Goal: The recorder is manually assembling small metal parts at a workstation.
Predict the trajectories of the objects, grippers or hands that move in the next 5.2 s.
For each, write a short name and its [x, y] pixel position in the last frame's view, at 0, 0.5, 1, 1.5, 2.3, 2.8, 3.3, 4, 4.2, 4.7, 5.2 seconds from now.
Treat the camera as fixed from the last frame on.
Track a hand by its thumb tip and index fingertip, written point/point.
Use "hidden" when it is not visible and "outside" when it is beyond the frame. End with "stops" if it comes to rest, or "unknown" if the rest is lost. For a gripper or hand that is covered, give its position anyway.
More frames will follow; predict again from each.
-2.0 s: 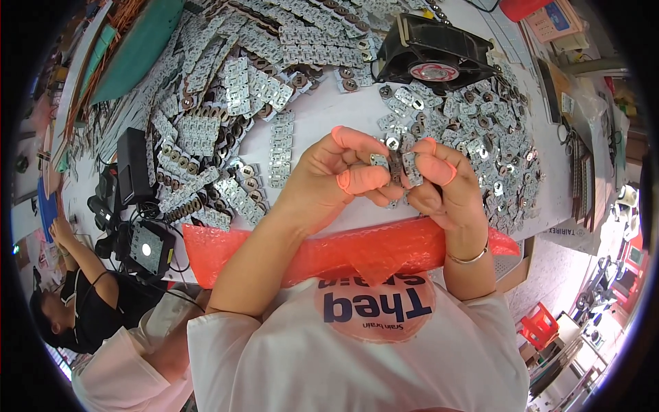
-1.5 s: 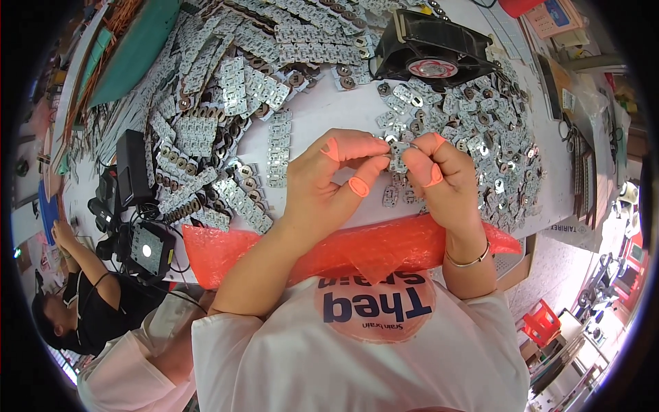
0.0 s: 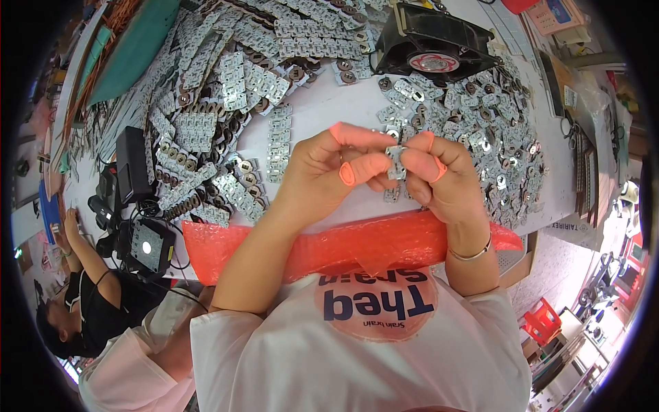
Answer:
long silver circuit board strip: [279, 143] [279, 143] [279, 143] [279, 143] [279, 143] [279, 143] [279, 143] [283, 141] [289, 135] [343, 120] [381, 161]
short silver circuit board strip: [395, 162] [409, 153] hidden hidden hidden hidden hidden hidden hidden hidden hidden
small silver circuit board piece: hidden hidden hidden [367, 154] [388, 150] [386, 149] hidden hidden hidden hidden hidden
round silver coin battery: hidden [440, 128] [401, 134] [401, 132] [413, 142] [407, 146] [420, 169] [369, 180] [358, 182] [385, 162] [395, 146]
left hand: [386, 171]/[388, 147] [397, 171]/[388, 145] [372, 173]/[375, 149] [363, 166]/[367, 140] [374, 156]/[371, 137] [374, 161]/[376, 134] [374, 175]/[386, 168] [296, 160]/[277, 142] [304, 152]/[283, 136] [322, 154]/[359, 136] [375, 173]/[370, 155]
right hand: [404, 154]/[399, 160] [462, 120]/[448, 126] [415, 137]/[404, 133] [409, 138]/[404, 134] [429, 137]/[406, 145] [421, 142]/[403, 151] [420, 168]/[417, 172] [429, 143]/[431, 152] [372, 175]/[375, 177] [393, 159]/[390, 166] [404, 150]/[399, 155]

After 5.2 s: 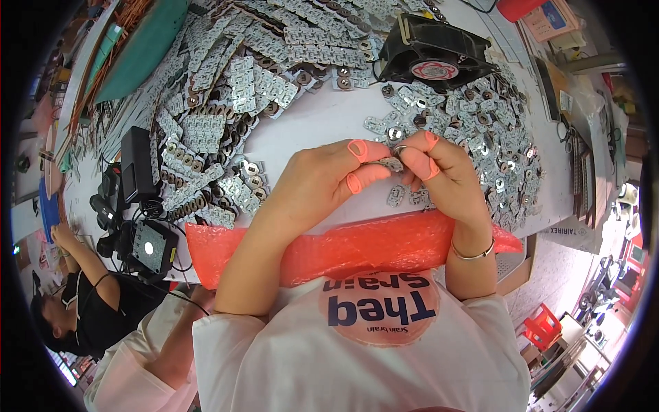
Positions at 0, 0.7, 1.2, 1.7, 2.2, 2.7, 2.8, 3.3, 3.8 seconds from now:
long silver circuit board strip: [385, 164] [359, 184] [362, 168] [369, 156] [374, 156] [322, 149] [323, 142] [348, 151] [365, 156]
round silver coin battery: [398, 150] hidden hidden [405, 149] [410, 139] [414, 129] [415, 127] [411, 148] [406, 171]
left hand: [380, 176]/[374, 159] [360, 192]/[352, 183] [378, 181]/[376, 172] [374, 166]/[369, 153] [374, 168]/[382, 149] [346, 151]/[345, 135] [342, 148]/[341, 131] [360, 160]/[355, 138] [372, 168]/[370, 144]
right hand: [407, 154]/[402, 160] [393, 183]/[396, 184] [409, 162]/[402, 174] [404, 159]/[406, 165] [406, 154]/[404, 156] [427, 133]/[419, 129] [428, 134]/[424, 127] [397, 191]/[398, 176] [413, 172]/[414, 155]

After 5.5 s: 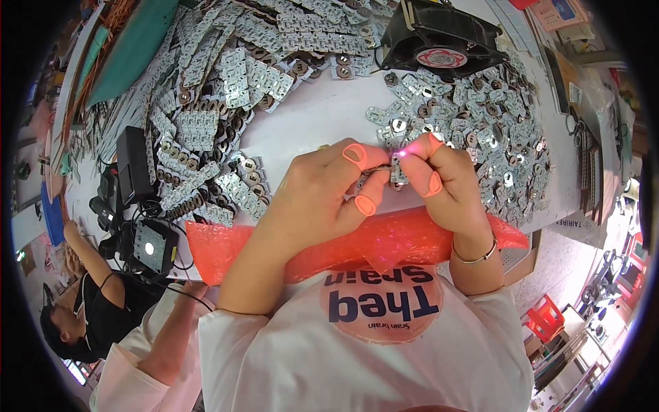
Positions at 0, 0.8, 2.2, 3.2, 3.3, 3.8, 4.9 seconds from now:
long silver circuit board strip: [371, 173] [386, 165] [372, 149] [372, 162] [372, 160] [371, 147] [383, 149]
left hand: [377, 177]/[379, 162] [380, 170]/[381, 154] [387, 159]/[387, 141] [387, 170]/[391, 150] [385, 170]/[388, 152] [376, 156]/[374, 134] [392, 156]/[396, 139]
right hand: [409, 163]/[409, 166] [407, 156]/[407, 160] [416, 145]/[419, 157] [416, 151]/[419, 162] [412, 153]/[416, 162] [411, 143]/[409, 155] [415, 148]/[415, 155]

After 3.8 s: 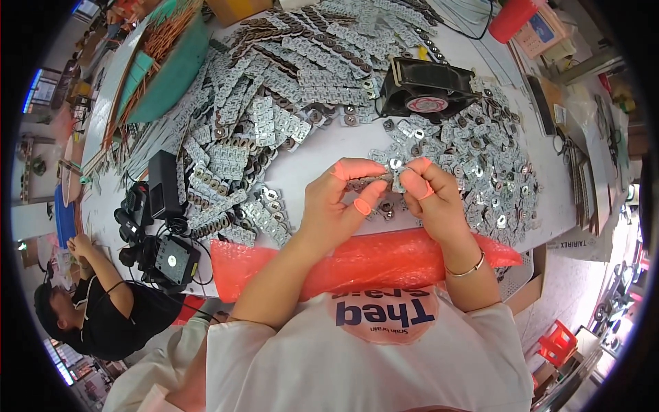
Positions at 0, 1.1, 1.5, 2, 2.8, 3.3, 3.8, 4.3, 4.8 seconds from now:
long silver circuit board strip: [372, 181] [382, 184] [400, 194] [396, 185] [387, 178] [384, 187] [386, 199] [402, 187] [380, 173]
left hand: [376, 189]/[374, 170] [389, 188]/[393, 174] [395, 196]/[397, 182] [394, 188]/[397, 178] [385, 184]/[385, 170] [381, 191]/[385, 177] [377, 199]/[378, 185] [391, 196]/[398, 181] [378, 183]/[375, 167]
right hand: [404, 177]/[404, 187] [409, 182]/[410, 188] [416, 190]/[419, 202] [415, 176]/[421, 189] [408, 168]/[412, 180] [406, 186]/[405, 187] [395, 197]/[398, 205] [417, 173]/[422, 183] [405, 169]/[405, 178]

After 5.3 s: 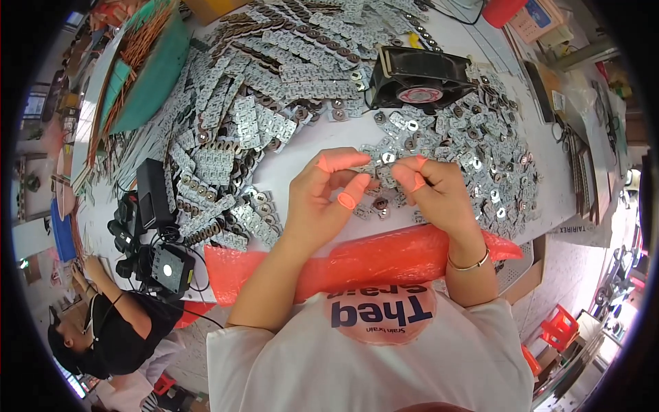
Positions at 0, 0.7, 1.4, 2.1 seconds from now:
long silver circuit board strip: [366, 169] [382, 189] hidden hidden
left hand: [364, 182]/[364, 161] [369, 192]/[380, 172] [395, 200]/[389, 174] [257, 236]/[274, 212]
right hand: [400, 170]/[395, 171] [392, 183]/[392, 192] [450, 149]/[441, 158] [364, 254]/[367, 248]

